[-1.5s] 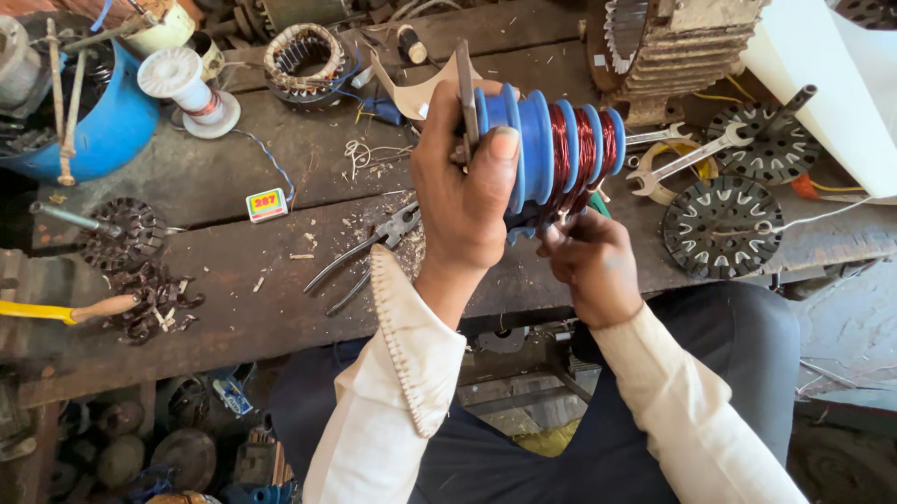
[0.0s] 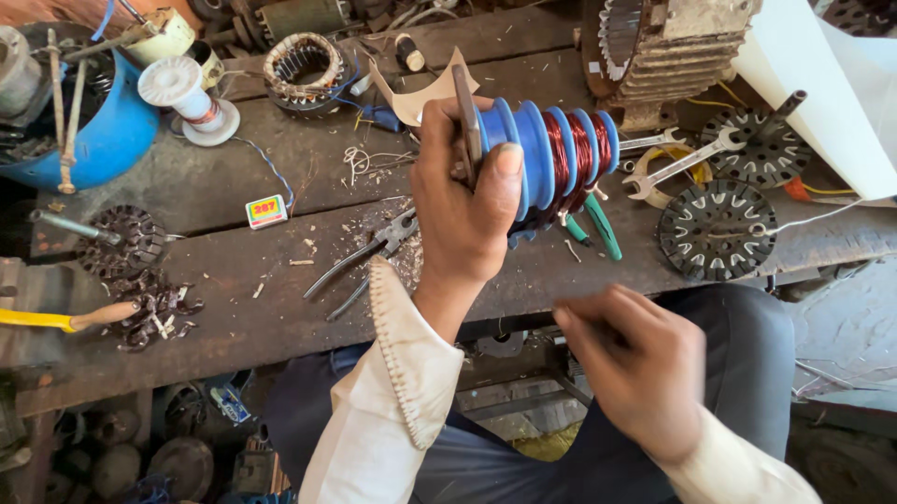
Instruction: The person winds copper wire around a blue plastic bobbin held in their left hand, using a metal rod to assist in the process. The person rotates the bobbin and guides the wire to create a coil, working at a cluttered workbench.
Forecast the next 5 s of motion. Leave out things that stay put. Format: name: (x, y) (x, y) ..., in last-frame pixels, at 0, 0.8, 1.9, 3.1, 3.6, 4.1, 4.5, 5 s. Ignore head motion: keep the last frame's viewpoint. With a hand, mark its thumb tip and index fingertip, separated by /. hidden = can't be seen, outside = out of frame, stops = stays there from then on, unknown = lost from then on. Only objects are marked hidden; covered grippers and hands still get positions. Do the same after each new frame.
blue stepped bobbin with copper wire: (535, 154) (566, 167) (575, 172) (556, 178) (549, 179) (552, 174) (571, 184) (538, 158)
left hand: (516, 151)/(491, 122) (559, 167)/(521, 131) (557, 177)/(517, 129) (529, 167)/(516, 125) (513, 163)/(505, 133) (526, 169)/(499, 133) (545, 178)/(525, 128) (502, 153)/(487, 123)
right hand: (568, 317)/(573, 312) (565, 124)/(560, 132) (617, 123)/(617, 107) (562, 132)/(558, 145) (556, 200)/(552, 215) (627, 274)/(636, 265) (583, 118)/(580, 119) (559, 323)/(563, 320)

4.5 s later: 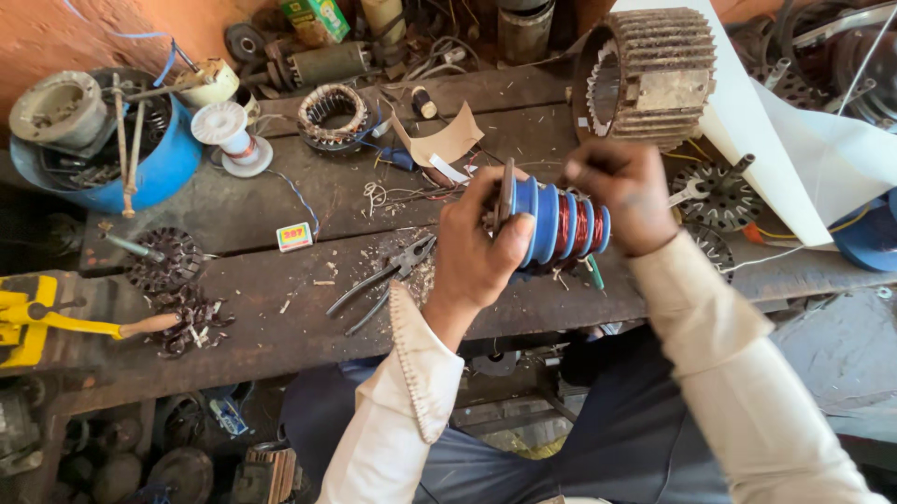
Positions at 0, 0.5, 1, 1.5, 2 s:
blue stepped bobbin with copper wire: (554, 224) (530, 204) (547, 215) (539, 205) (558, 219)
left hand: (534, 221)/(521, 181) (505, 202)/(493, 176) (529, 210)/(510, 175) (521, 204)/(503, 180) (543, 221)/(524, 180)
right hand: (567, 170)/(565, 171) (547, 331)/(549, 330) (577, 177)/(577, 168) (565, 276)/(577, 245) (577, 156)/(581, 154)

